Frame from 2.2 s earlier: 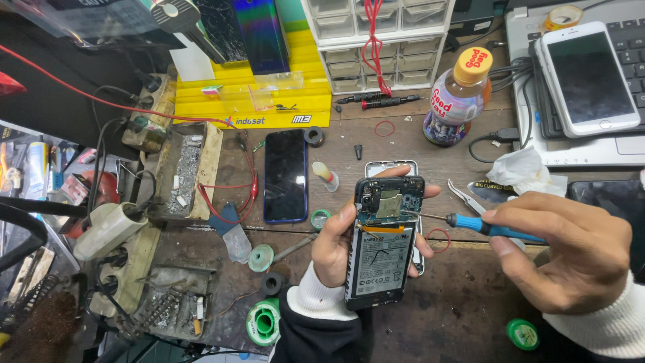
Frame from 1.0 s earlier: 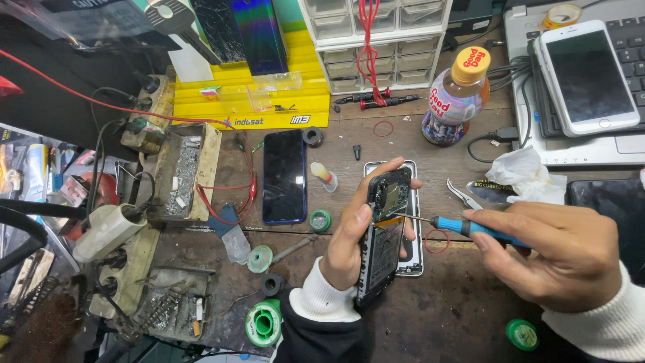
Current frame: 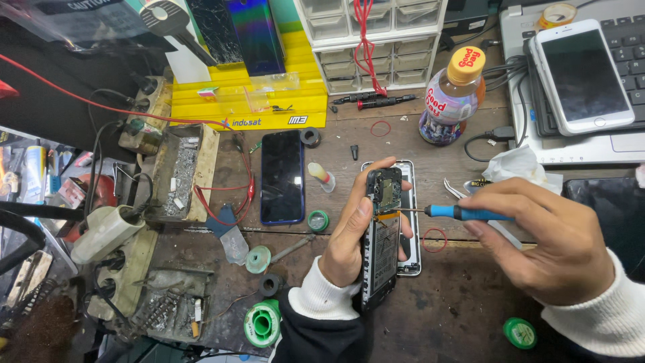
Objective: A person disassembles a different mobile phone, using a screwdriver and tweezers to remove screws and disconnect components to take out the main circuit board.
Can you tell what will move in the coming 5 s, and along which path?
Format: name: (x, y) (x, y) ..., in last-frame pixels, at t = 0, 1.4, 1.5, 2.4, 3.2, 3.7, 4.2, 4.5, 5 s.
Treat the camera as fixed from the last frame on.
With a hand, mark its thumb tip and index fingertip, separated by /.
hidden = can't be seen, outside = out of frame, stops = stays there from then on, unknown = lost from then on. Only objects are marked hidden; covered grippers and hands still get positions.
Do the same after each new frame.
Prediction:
opened black Samsung phone: (382, 238) (381, 238) (381, 237) (379, 237) (374, 239) (377, 255) (376, 242) stops
blue precision screwdriver: (457, 212) (456, 212) (458, 214) (458, 214) (477, 197) (460, 204) (472, 191) (468, 205) (454, 213)
small black plastic board cover: (393, 174) (392, 174) (393, 174) (392, 173) (389, 175) (412, 202) (401, 183) stops
left hand: (370, 202)/(391, 163) (369, 201)/(390, 162) (370, 202)/(391, 162) (368, 200)/(391, 162) (361, 198)/(374, 151) (380, 202)/(421, 197) (354, 198)/(399, 166) (354, 199)/(401, 167) (359, 204)/(403, 168)
right hand: (469, 221)/(469, 206) (464, 221)/(464, 207) (465, 223)/(465, 205) (470, 224)/(465, 205) (475, 203)/(483, 190) (466, 211)/(462, 195) (476, 197)/(481, 184) (473, 215)/(477, 200) (460, 210)/(467, 190)

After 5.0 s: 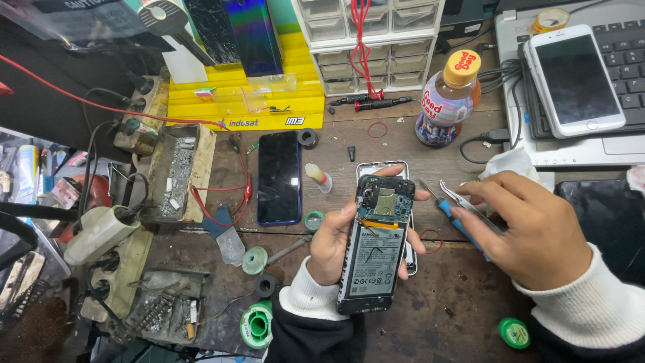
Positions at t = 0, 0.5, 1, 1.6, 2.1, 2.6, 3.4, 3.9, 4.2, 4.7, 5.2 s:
opened black Samsung phone: (376, 244) (410, 261) (411, 260) (412, 260) (416, 262) (415, 265) (412, 263) (411, 265) (411, 264) (411, 264) (405, 258)
blue precision screwdriver: (450, 213) (453, 219) (457, 226) stops
small black plastic board cover: (401, 186) (442, 204) (441, 201) (443, 201) (453, 205) (451, 211) (449, 211) (451, 213) (452, 214) (451, 214) (448, 203)
left hand: (356, 204)/(400, 168) (402, 218)/(445, 198) (403, 227)/(443, 194) (399, 226)/(444, 192) (423, 243)/(449, 195) (392, 246)/(452, 199) (399, 242)/(448, 196) (400, 244)/(453, 200) (399, 246)/(453, 203) (397, 243)/(451, 202) (388, 235)/(438, 192)
right hand: (456, 210)/(462, 190) (415, 262)/(425, 239) (419, 258)/(420, 248) (426, 263)/(429, 258) (414, 265)/(418, 260) (474, 212)/(482, 195) (453, 216)/(457, 208) (455, 223)/(461, 210) (454, 226)/(463, 213) (449, 224)/(460, 208) (468, 213)/(472, 211)

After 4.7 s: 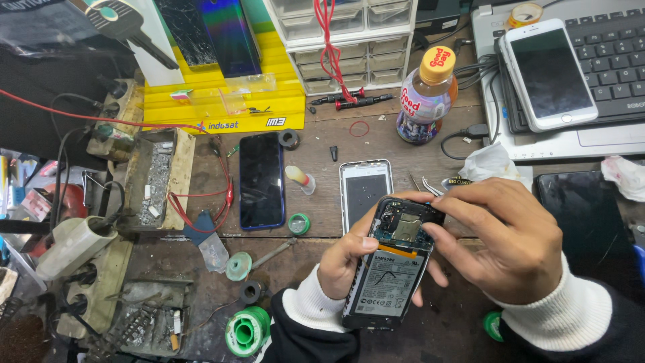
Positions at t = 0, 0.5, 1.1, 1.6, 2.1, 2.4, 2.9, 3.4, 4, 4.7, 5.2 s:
opened black Samsung phone: (393, 264) (387, 258) (378, 253) (379, 249) (385, 252) (386, 254) (356, 243) (369, 246) (373, 249) (384, 260) (385, 265)
curved metal tweezers: (436, 193) (436, 193) (436, 193) (436, 193) (436, 193) (436, 193) (436, 193) (463, 201) (477, 176) (470, 205) (479, 206)
small black plastic board cover: (430, 212) (428, 202) (424, 186) hidden hidden hidden (414, 216) stops
left hand: (378, 244)/(432, 200) (369, 236)/(419, 189) (351, 239)/(402, 178) (353, 232)/(398, 175) (366, 237)/(409, 179) (385, 248)/(409, 183) (346, 238)/(361, 168) (361, 243)/(388, 173) (369, 244)/(399, 179) (381, 258)/(418, 191) (394, 263)/(426, 205)
right hand: (429, 222)/(440, 206) (448, 210)/(451, 208) (462, 185)/(454, 180) (447, 196)/(446, 184) (414, 257)/(402, 240) (414, 257)/(402, 242) (464, 191)/(467, 182) (458, 203)/(466, 192) (489, 181)/(479, 158) (468, 210)/(439, 201) (469, 225)/(439, 208)

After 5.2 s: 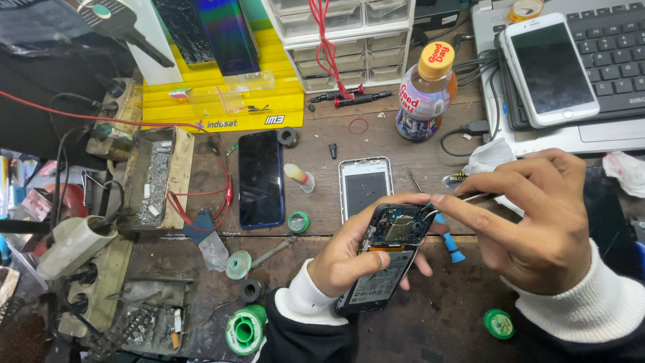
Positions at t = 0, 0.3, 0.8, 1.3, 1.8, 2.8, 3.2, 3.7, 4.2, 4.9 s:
opened black Samsung phone: (384, 259) (386, 263) (387, 268) (383, 267) (383, 272) (385, 278) (382, 272) (382, 267) stops
curved metal tweezers: (477, 197) (483, 200) (481, 202) (485, 201) (466, 202) (473, 201) (468, 192) (466, 202) (465, 212) (458, 205)
left hand: (392, 257)/(425, 199) (397, 262)/(428, 209) (401, 272)/(433, 220) (395, 272)/(430, 218) (396, 275)/(433, 225) (394, 286)/(439, 238) (394, 275)/(427, 226) (396, 272)/(424, 219) (394, 274)/(427, 214) (389, 252)/(424, 204)
right hand: (468, 218)/(438, 201) (469, 210)/(436, 210) (457, 213)/(444, 215) (477, 211)/(446, 211) (476, 215)/(430, 210) (459, 213)/(438, 219) (455, 204)/(437, 198) (450, 212)/(430, 208) (442, 220)/(440, 218) (445, 212)/(439, 208)

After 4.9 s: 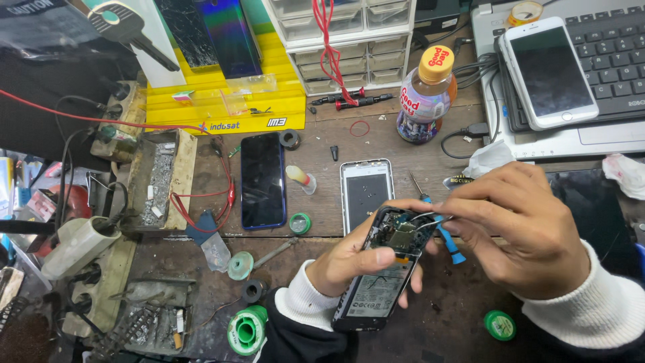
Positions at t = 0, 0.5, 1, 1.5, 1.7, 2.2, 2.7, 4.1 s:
curved metal tweezers: (462, 213) (436, 225) (441, 221) stops
left hand: (391, 256)/(426, 208) (358, 232)/(414, 191) (368, 229)/(422, 198) (372, 231)/(425, 200) (371, 232)/(426, 201) stops
right hand: (447, 216)/(441, 212) (440, 237)/(405, 237) (438, 231)/(407, 230) (436, 229)/(409, 232) (440, 229)/(406, 235) (444, 228)/(407, 236) (436, 231)/(413, 231) (437, 230)/(406, 235)

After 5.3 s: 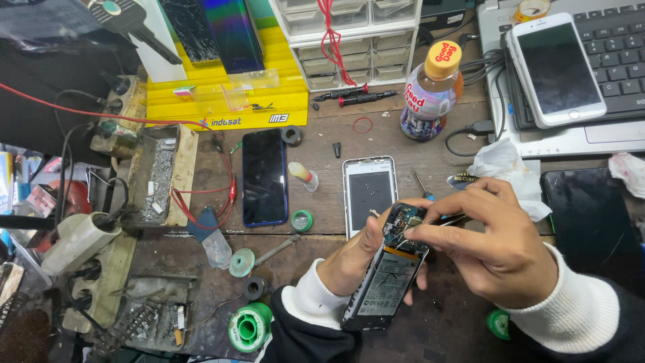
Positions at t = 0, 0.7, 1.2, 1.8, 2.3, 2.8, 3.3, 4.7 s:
curved metal tweezers: (447, 221) (447, 222) (447, 221) (447, 220) (448, 220) (474, 199) (477, 199) (475, 209)
left hand: (372, 220)/(434, 209) (372, 223)/(440, 212) (374, 222)/(438, 210) (378, 221)/(440, 217) (375, 220)/(439, 218) (360, 232)/(440, 210) (362, 238)/(439, 212) (372, 238)/(438, 212)
right hand: (454, 228)/(412, 236) (452, 227)/(412, 237) (437, 232)/(414, 236) (448, 227)/(415, 236) (449, 229)/(415, 238) (464, 206)/(443, 200) (465, 204)/(446, 201) (453, 217)/(445, 213)

